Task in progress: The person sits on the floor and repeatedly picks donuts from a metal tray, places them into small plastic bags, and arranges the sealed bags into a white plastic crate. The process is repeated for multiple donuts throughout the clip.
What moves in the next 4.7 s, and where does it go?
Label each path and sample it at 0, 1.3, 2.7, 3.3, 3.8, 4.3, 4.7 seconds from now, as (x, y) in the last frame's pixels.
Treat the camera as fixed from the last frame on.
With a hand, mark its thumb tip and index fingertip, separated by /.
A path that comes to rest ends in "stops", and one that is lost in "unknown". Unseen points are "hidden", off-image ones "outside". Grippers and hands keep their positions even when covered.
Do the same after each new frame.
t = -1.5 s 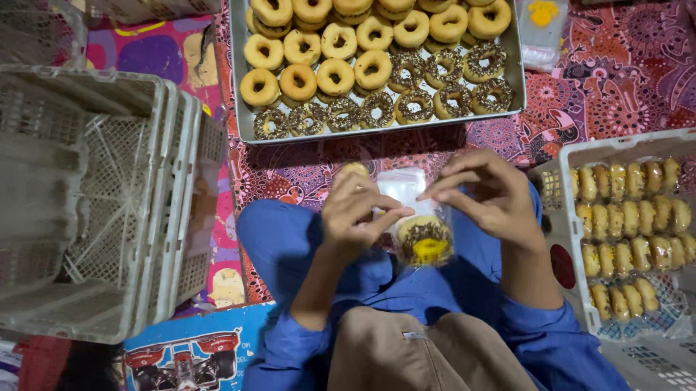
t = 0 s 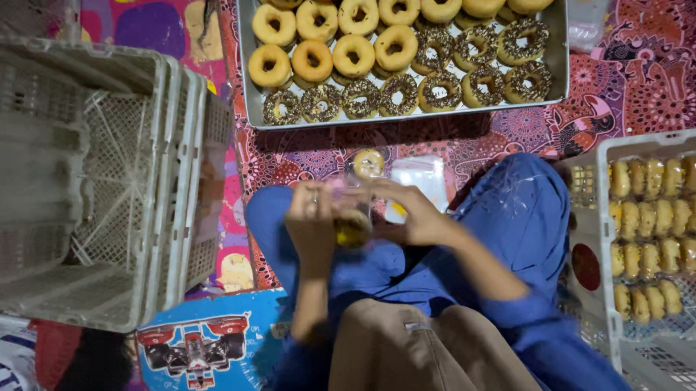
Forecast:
bagged sprinkle donut: (351, 226) (617, 211) hidden hidden hidden hidden hidden
stack of bagged donuts: (368, 164) (676, 193) hidden hidden hidden hidden hidden
golden donut with chocolate sprinkles: (396, 47) (396, 47) (396, 47) (396, 47) (396, 47) (394, 72) (363, 156)
clear plastic bag with yellow logo: hidden hidden (421, 176) (455, 166) (332, 168) (318, 144) (363, 161)
left hand: (322, 189)/(323, 193) (477, 182)/(471, 173) (422, 202)/(414, 192) (470, 209)/(480, 193) (303, 158)/(316, 152) (281, 139)/(301, 129) (340, 153)/(349, 115)
right hand: (384, 232)/(373, 201) (581, 227)/(647, 198) (417, 181)/(417, 172) (442, 205)/(438, 179) (386, 146)/(382, 128) (397, 90)/(404, 45) (387, 186)/(393, 152)

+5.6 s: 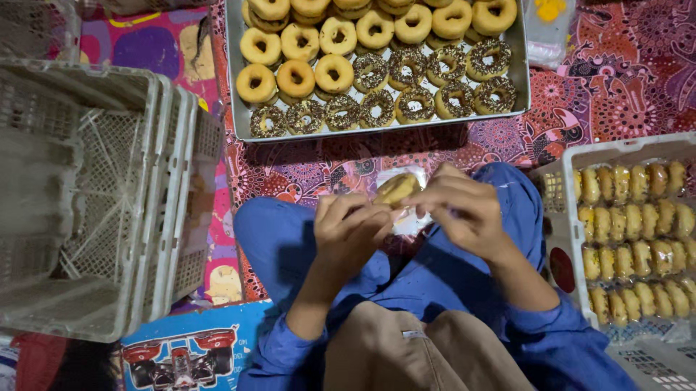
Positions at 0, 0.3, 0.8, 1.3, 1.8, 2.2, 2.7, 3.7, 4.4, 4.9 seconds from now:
golden donut with chocolate sprinkles: (396, 190) (400, 206) (336, 231) (321, 213) (351, 178) stops
golden donut with chocolate sprinkles: (334, 74) (334, 74) (334, 74) (334, 74) (334, 74) (334, 74) (329, 74) (346, 176) (428, 262) (396, 203)
clear plastic bag with yellow logo: (396, 193) (398, 211) (336, 223) (319, 214) (350, 179) stops
clear plastic bag with yellow logo: hidden hidden hidden hidden (395, 198) (385, 160) (254, 183) (346, 178) (427, 250) (397, 207)
left hand: (395, 221)/(392, 217) (387, 227)/(382, 217) (313, 191)/(319, 194) (303, 219)/(301, 219) (393, 188)/(385, 175) (403, 218)/(403, 195) (226, 181)/(238, 168) (343, 171)/(339, 133) (412, 214)/(401, 209) (394, 223)/(398, 210)
right hand: (417, 210)/(409, 199) (397, 230)/(396, 229) (363, 223)/(356, 190) (379, 207)/(381, 207) (405, 209)/(403, 206) (392, 205)/(391, 175) (322, 85)/(347, 69) (371, 194)/(375, 172) (434, 211)/(437, 200) (420, 226)/(414, 217)

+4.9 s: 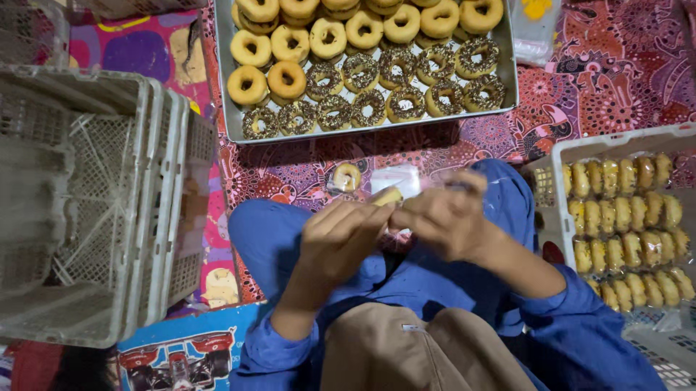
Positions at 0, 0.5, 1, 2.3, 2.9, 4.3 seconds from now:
golden donut with chocolate sprinkles: (385, 200) (337, 222) (310, 226) (348, 182) (348, 182) hidden
orange-brown donut with sprinkles: (286, 79) (286, 79) (286, 79) (286, 79) (285, 84) (399, 262)
clear plastic bag with yellow logo: (386, 203) (337, 215) (311, 220) (346, 182) (346, 182) hidden
clear plastic bag with yellow logo: hidden hidden hidden (400, 184) (234, 193) (401, 252)
left hand: (384, 219)/(386, 206) (311, 177)/(316, 182) (284, 182)/(288, 185) (425, 204)/(431, 186) (204, 195)/(219, 184) (388, 220)/(380, 210)
right hand: (410, 222)/(404, 214) (359, 202)/(353, 188) (315, 198)/(321, 199) (416, 217)/(414, 201) (275, 101)/(312, 90) (402, 214)/(407, 193)

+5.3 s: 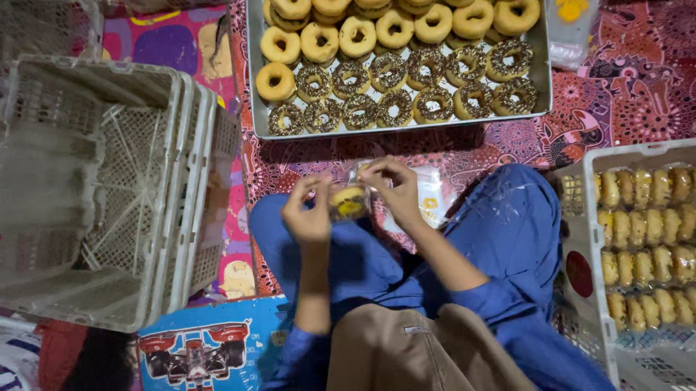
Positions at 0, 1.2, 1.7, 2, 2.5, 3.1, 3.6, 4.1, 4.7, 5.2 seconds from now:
orange-brown donut with sprinkles: (348, 202) (394, 172) outside (677, 326) (625, 339) (620, 344) stops
clear plastic bag with yellow logo: (348, 198) (385, 177) (668, 306) hidden hidden hidden hidden hidden hidden hidden
left hand: (326, 187)/(325, 186) (376, 157)/(387, 160) (547, 259)/(547, 217) (476, 213)/(479, 197) (432, 195)/(442, 188) (404, 185)/(417, 185) (405, 186)/(419, 190) (400, 186)/(414, 188) (420, 214)/(412, 188) (411, 188)/(396, 172)
right hand: (365, 180)/(366, 180) (372, 188)/(384, 161) (637, 309)/outside (616, 352)/(635, 347) (583, 335)/(628, 332) (655, 332)/(653, 340) outside/(692, 300) outside (445, 172)/(449, 172) (434, 185)/(437, 181)

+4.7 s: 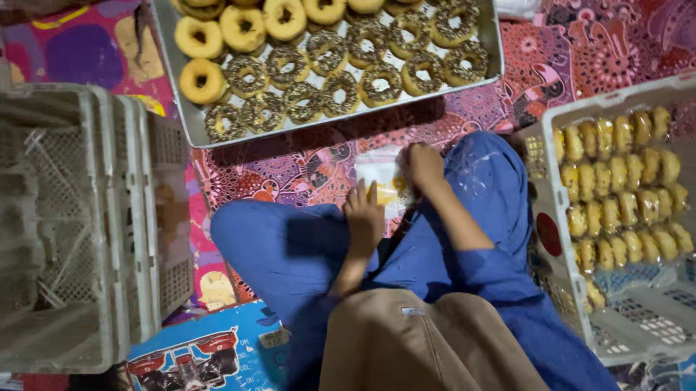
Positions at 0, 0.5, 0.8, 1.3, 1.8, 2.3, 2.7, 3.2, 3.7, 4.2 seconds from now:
golden donut with chocolate sprinkles: (202, 81) (202, 81) (202, 81) (202, 81) (198, 104) (282, 199) (271, 190) (301, 215) (347, 255) (303, 286)
clear plastic bag with yellow logo: (391, 182) (380, 196) (366, 185) (221, 198) (174, 215) (247, 203) (244, 219) (281, 252) (340, 304) (292, 308)
left hand: (386, 208)/(374, 184) (370, 186)/(353, 171) (387, 193)/(390, 175) (213, 195)/(234, 173) (164, 216)/(176, 202) (238, 195)/(241, 173) (276, 193)/(274, 147) (314, 225)/(332, 198) (363, 273)/(360, 271) (297, 281)/(296, 280)
right hand: (406, 160)/(409, 159) (394, 179)/(396, 174) (398, 213)/(389, 194) (276, 240)/(236, 212) (203, 126)/(190, 79) (296, 217)/(293, 191) (310, 205)/(307, 182) (361, 273)/(351, 268) (384, 273)/(376, 253) (440, 162)/(439, 152)

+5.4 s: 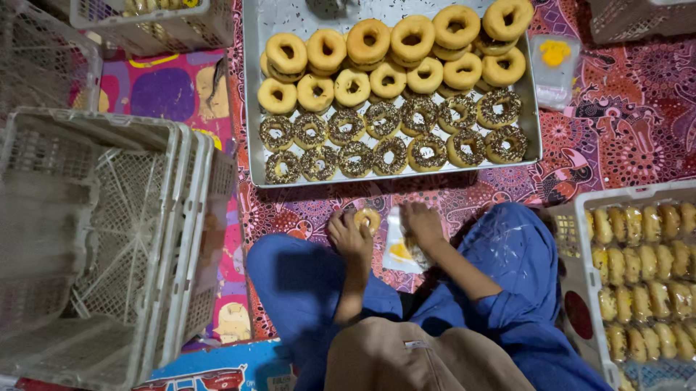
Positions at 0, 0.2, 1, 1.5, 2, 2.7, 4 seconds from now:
chocolate sprinkle donut: (457, 114) (457, 114) (457, 114) (457, 114) (459, 110) (365, 196) (358, 286)
clear plastic bag with yellow logo: (405, 239) (404, 239) (431, 212) (346, 218) (333, 201) (362, 198) (360, 287)
left hand: (363, 225)/(351, 214) (382, 237)/(370, 224) (457, 255)/(466, 233) (319, 207)/(330, 208) (310, 194)/(321, 179) (350, 196)/(349, 157) (351, 289)/(353, 285)
right hand: (409, 226)/(409, 210) (413, 227)/(410, 215) (431, 240)/(421, 216) (424, 206)/(421, 185) (444, 117)/(482, 85) (388, 227)/(390, 196) (465, 243)/(463, 215)

